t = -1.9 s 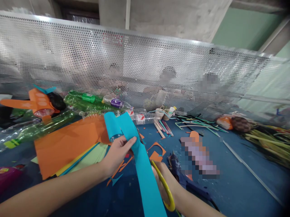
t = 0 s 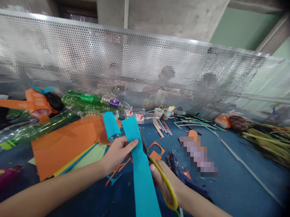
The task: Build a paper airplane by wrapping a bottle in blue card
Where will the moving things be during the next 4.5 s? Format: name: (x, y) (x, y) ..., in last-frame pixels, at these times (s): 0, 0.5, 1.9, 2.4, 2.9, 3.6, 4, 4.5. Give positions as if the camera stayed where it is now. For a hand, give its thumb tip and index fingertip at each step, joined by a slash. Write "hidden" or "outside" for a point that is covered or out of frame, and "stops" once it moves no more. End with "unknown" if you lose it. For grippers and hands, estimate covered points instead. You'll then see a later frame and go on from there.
long blue card strip: (142, 167) (143, 167) (139, 167) hidden hidden (127, 165) (126, 162) (124, 167)
right hand: (146, 163)/(147, 174) (149, 162)/(145, 175) (148, 164)/(147, 177) (146, 162)/(145, 173) (148, 163)/(146, 171) (146, 162)/(143, 169) (146, 161)/(149, 177) (150, 163)/(151, 175)

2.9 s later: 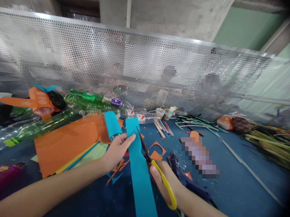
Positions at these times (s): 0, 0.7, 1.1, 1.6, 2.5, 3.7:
right hand: (149, 163)/(148, 171) (148, 162)/(144, 169) (147, 161)/(150, 177) (152, 163)/(152, 176) (154, 165)/(151, 175) (153, 163)/(157, 174)

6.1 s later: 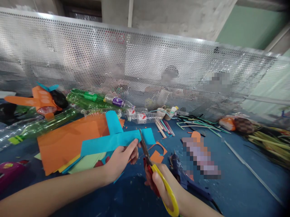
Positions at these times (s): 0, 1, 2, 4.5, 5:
long blue card strip: (116, 142) (113, 146) (116, 140) (117, 115) (121, 116)
left hand: (139, 138)/(132, 157) (143, 141)/(134, 157) (141, 141)/(136, 154) (133, 128)/(129, 130) (132, 127)/(128, 129)

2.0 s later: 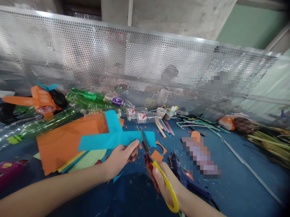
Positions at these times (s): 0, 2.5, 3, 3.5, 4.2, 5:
long blue card strip: (116, 140) (116, 114) (121, 116) (122, 115) (124, 115) (127, 116)
left hand: (141, 141)/(135, 154) (133, 128)/(129, 130) (132, 127)/(128, 128) (131, 126)/(127, 126) (136, 131)/(131, 129) (138, 135)/(134, 129)

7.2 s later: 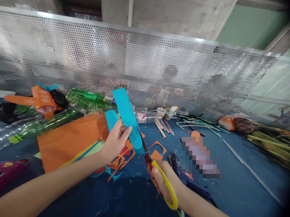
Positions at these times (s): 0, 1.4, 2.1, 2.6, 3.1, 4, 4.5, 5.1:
long blue card strip: (128, 118) (132, 124) (133, 124) (131, 125) (133, 130) (136, 133) stops
left hand: (132, 126)/(129, 127) (136, 133)/(133, 134) (135, 131)/(132, 133) (135, 127)/(136, 127) (139, 134)/(137, 137) (140, 138)/(141, 138) stops
right hand: (151, 166)/(149, 180) (155, 168)/(153, 177) (155, 167)/(156, 177) (153, 167)/(152, 182) unknown

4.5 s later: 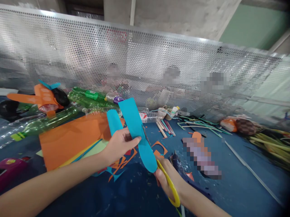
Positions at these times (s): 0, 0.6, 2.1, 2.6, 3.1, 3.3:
right hand: (156, 170)/(153, 176) (157, 169)/(153, 175) (154, 166)/(150, 172) (151, 165)/(152, 173) stops

